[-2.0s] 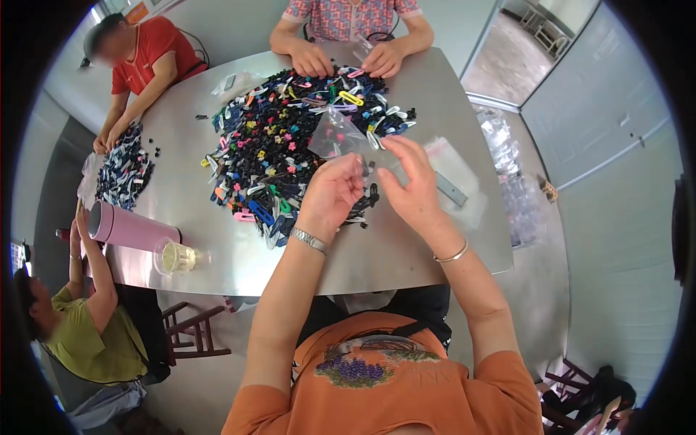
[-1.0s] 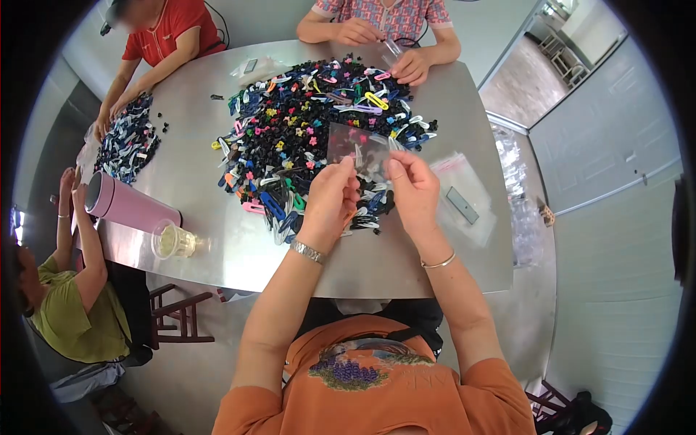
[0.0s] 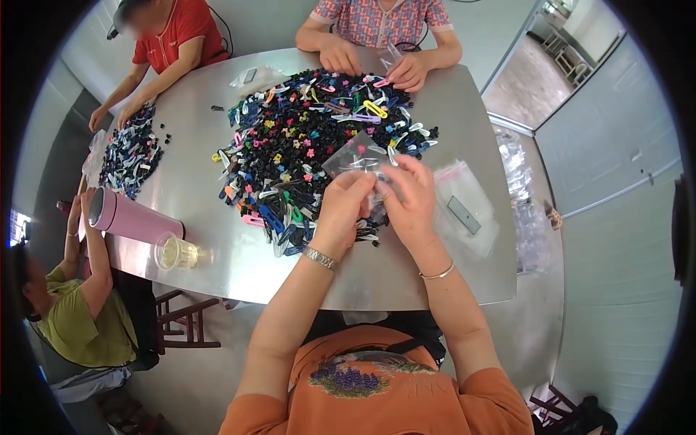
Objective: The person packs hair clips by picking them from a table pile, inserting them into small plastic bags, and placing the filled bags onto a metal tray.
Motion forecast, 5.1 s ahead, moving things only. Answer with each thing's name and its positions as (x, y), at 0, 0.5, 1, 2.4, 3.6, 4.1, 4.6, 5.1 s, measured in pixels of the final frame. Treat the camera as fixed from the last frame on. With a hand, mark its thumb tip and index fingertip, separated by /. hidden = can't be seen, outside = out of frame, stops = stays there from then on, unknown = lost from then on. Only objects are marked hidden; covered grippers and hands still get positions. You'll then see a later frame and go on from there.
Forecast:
small clear plastic bag: (358, 162) (360, 187) (360, 193) hidden (314, 174) (323, 180) stops
left hand: (370, 175)/(374, 178) (338, 162)/(351, 152) (337, 168)/(348, 157) unknown
right hand: (388, 180)/(393, 161) (377, 192)/(377, 186) (376, 195)/(378, 189) (606, 329)/(559, 370) (379, 187)/(378, 176) (380, 185)/(380, 176) (387, 189)/(383, 176) (390, 181)/(390, 173)

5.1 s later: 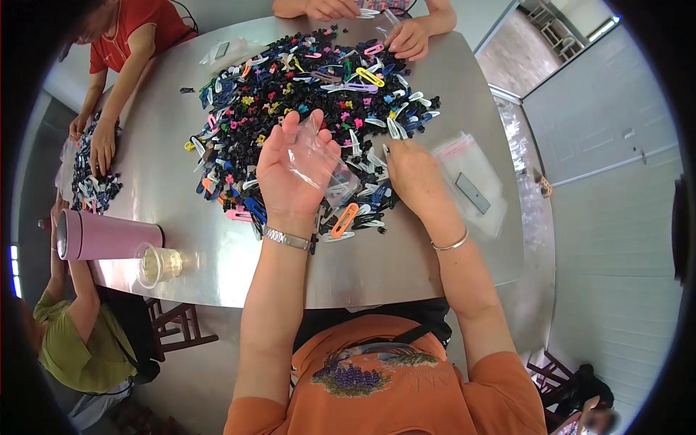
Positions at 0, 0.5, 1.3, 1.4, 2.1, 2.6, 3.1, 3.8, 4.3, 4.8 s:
small clear plastic bag: (319, 163) (323, 158) (304, 154) (310, 155) (324, 159) (326, 160) (325, 155) (303, 151) (314, 154) (320, 152)
dark blue snap hair clip: (387, 153) (361, 175) (275, 156) (279, 152) (292, 154) (295, 156) (313, 149) (274, 154) (285, 153) (291, 153)
white snap hair clip: hidden hidden hidden hidden (372, 157) (385, 154) (327, 155) (283, 157) (292, 159) hidden
left hand: (275, 130)/(292, 114) (273, 130)/(290, 115) (258, 136)/(273, 119) (261, 134)/(278, 118) (279, 131)/(291, 121) (281, 131)/(293, 121) (291, 130)/(310, 118) (256, 136)/(273, 117) (269, 132)/(283, 119) (274, 131)/(290, 119)
right hand: (393, 158)/(393, 149) (376, 178)/(370, 161) (386, 168)/(384, 153) (384, 165)/(383, 151) (381, 168)/(384, 159) (392, 157)/(393, 150) (347, 166)/(342, 153) (379, 158)/(378, 149) (373, 162)/(372, 149) (382, 165)/(384, 148)

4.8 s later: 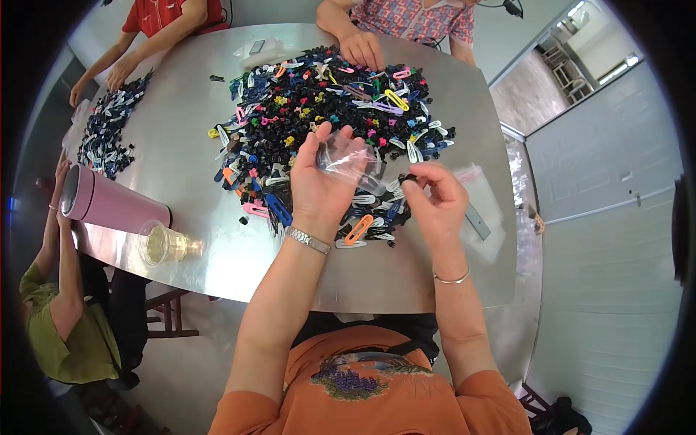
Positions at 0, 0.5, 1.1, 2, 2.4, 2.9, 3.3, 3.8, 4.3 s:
small clear plastic bag: (350, 162) (363, 164) (403, 156) (511, 260) (494, 238) hidden hidden hidden hidden
dark blue snap hair clip: (323, 158) (342, 159) (384, 179) hidden hidden hidden hidden hidden hidden
small black claw clip: (408, 178) (386, 174) hidden hidden hidden hidden hidden hidden hidden
left hand: (311, 134)/(327, 125) (322, 136)/(341, 125) (372, 155)/(379, 149) (420, 262)/(433, 244) (417, 264)/(422, 242) (412, 264)/(423, 244) (390, 256)/(402, 244) (249, 226)/(247, 225) (303, 209)/(275, 174)
right hand: (406, 182)/(411, 167) (386, 182)/(394, 158) (435, 176)/(437, 154) (516, 274)/(514, 272) (491, 242)/(492, 241) (470, 249)/(467, 245) (486, 261)/(485, 253) (547, 264)/(550, 257) (371, 256)/(358, 230)

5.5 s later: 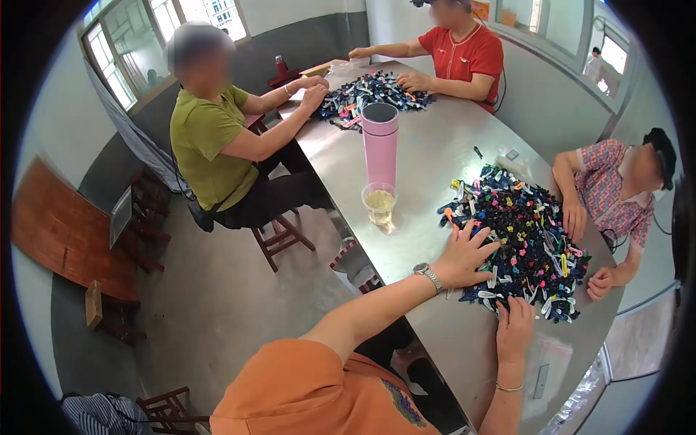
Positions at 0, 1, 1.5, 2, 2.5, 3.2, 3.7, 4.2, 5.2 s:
small clear plastic bag: hidden hidden hidden hidden (552, 359) (555, 357) (559, 357) (543, 355) (546, 307)
flat grey metal weight: (541, 381) (541, 381) (541, 381) (541, 381) (545, 376) (545, 382) (556, 400) (555, 385) (552, 379)
left hand: (488, 277)/(497, 243) (481, 260)/(491, 244) (481, 259)/(491, 243) (503, 296)/(519, 284) (518, 310)/(533, 300) (555, 330)/(556, 324) (551, 339)/(553, 339) (549, 332)/(551, 329) (531, 296)/(529, 299)
right hand: (504, 310)/(512, 299) (506, 312)/(509, 307) (508, 310)/(510, 303) (544, 308)/(548, 301) (547, 382)/(552, 377) (540, 389)/(550, 383) (546, 406)/(559, 402) (551, 388)/(557, 384) (525, 317)/(540, 307)

